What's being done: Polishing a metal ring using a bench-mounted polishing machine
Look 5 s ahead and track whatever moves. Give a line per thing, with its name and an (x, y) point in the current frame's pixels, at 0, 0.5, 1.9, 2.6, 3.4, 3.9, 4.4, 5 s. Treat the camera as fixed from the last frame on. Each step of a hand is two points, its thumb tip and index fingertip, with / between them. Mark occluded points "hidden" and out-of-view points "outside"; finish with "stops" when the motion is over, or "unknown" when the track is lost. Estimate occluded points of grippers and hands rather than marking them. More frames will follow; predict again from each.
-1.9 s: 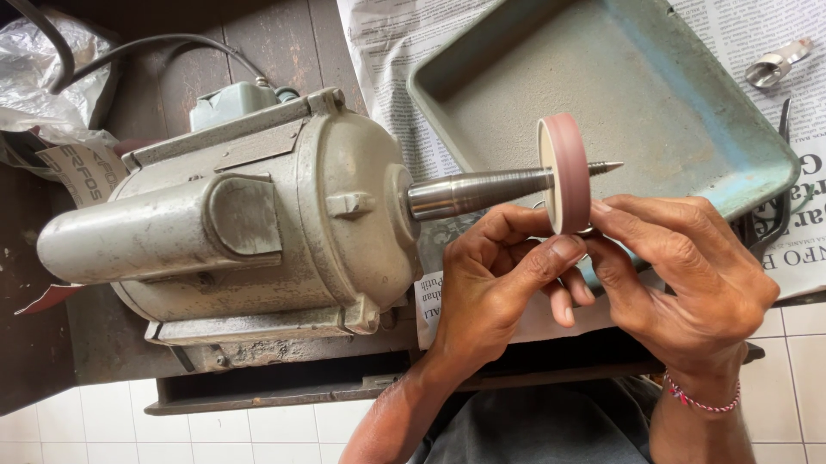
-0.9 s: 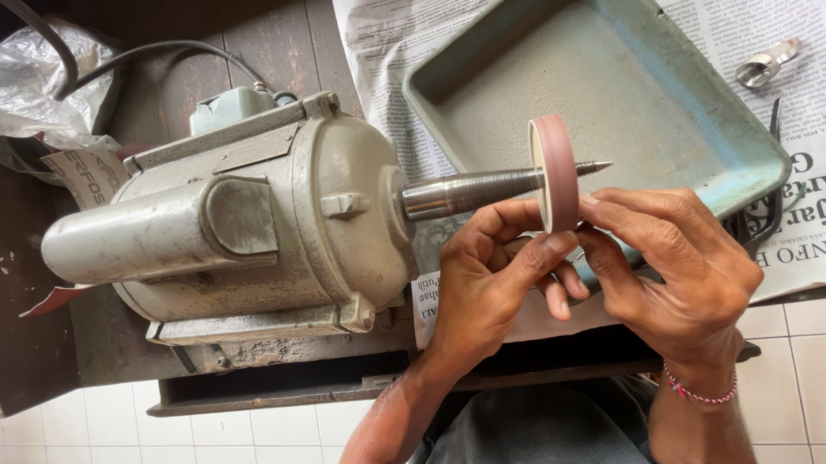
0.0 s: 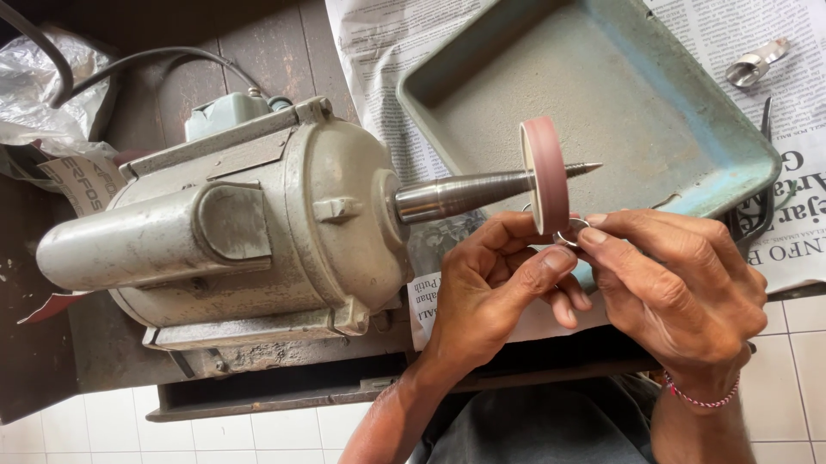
left hand: (566, 258)/(572, 232) (563, 250)/(564, 240) (567, 252)/(568, 236) (565, 244)/(562, 229) (570, 254)/(566, 239) (571, 248)/(563, 236) (564, 240)/(562, 225) (572, 253)/(573, 239)
right hand: (595, 239)/(587, 237) (591, 228)/(586, 226) (592, 233)/(594, 226) (584, 217)/(590, 219) (591, 229)/(596, 232) (589, 222)/(593, 225) (580, 213)/(589, 214) (594, 232)/(601, 228)

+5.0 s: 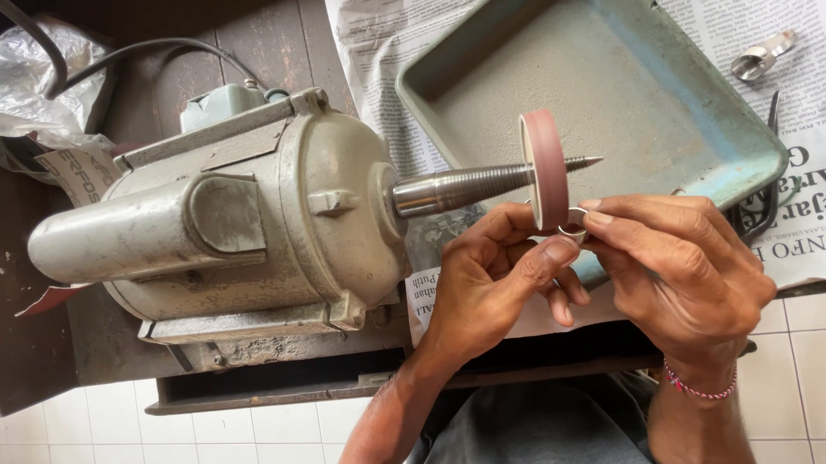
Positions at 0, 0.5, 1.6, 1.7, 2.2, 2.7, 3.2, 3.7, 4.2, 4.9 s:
left hand: (571, 248)/(572, 234) (575, 253)/(560, 235) (564, 236)/(569, 231) (565, 235)/(568, 225) (559, 231)/(567, 216) (560, 228)/(572, 218) (560, 233)/(577, 215) (559, 224)/(576, 210) (566, 244)/(573, 223) (556, 232)/(568, 221)
right hand: (594, 227)/(601, 223) (595, 228)/(595, 228) (584, 211)/(587, 207) (584, 211)/(587, 207) (582, 211)/(583, 204) (577, 209)/(584, 204) (573, 214)/(588, 215) (567, 206)/(584, 206) (580, 226)/(587, 225) (569, 218)/(591, 218)

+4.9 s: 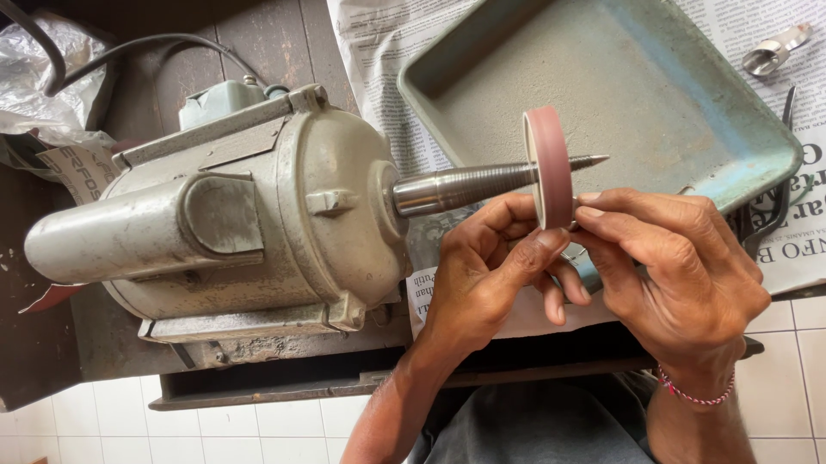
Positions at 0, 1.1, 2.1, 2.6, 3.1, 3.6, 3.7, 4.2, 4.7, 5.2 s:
left hand: (560, 233)/(572, 221) (566, 242)/(575, 233) (554, 226)/(572, 217) (562, 241)/(574, 226) (561, 238)/(576, 222) (557, 243)/(565, 238) (555, 240)/(566, 231) (554, 228)/(575, 215) (557, 241)/(574, 232) (550, 234)/(572, 224)
right hand: (573, 218)/(595, 218) (581, 233)/(597, 222) (567, 213)/(591, 209) (581, 230)/(591, 226) (582, 228)/(591, 221) (582, 233)/(589, 226) (581, 230)/(588, 223) (566, 216)/(586, 213) (583, 235)/(591, 227) (574, 223)/(588, 221)

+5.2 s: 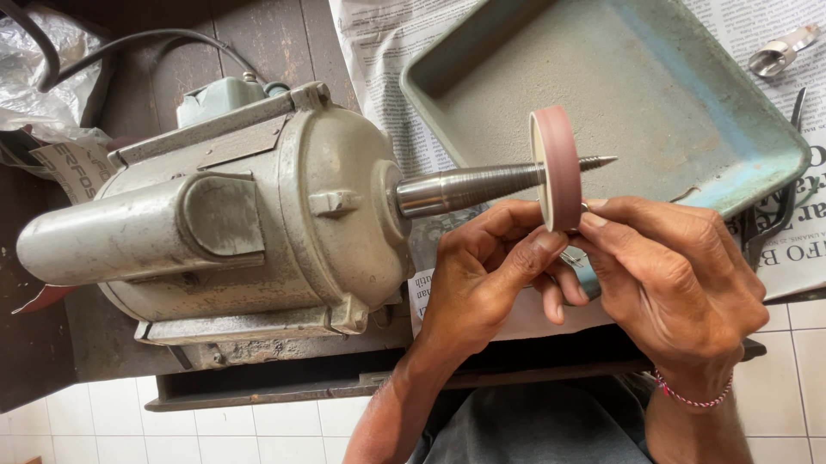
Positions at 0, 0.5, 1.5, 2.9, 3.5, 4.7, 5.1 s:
silver metal ring: (581, 220) (584, 221) (583, 215) (583, 246) (582, 214) (588, 254) (583, 265)
left hand: (555, 236)/(578, 226) (568, 242)/(580, 212) (559, 234)/(578, 221) (570, 265)/(583, 243) (560, 237)/(581, 218) (578, 279)/(594, 244) (576, 291)/(583, 247)
right hand: (580, 225)/(594, 223) (595, 228)/(600, 224) (583, 220)/(594, 218) (605, 257)/(609, 251) (587, 221)/(593, 217) (616, 268)/(613, 265) (610, 265)/(606, 270)

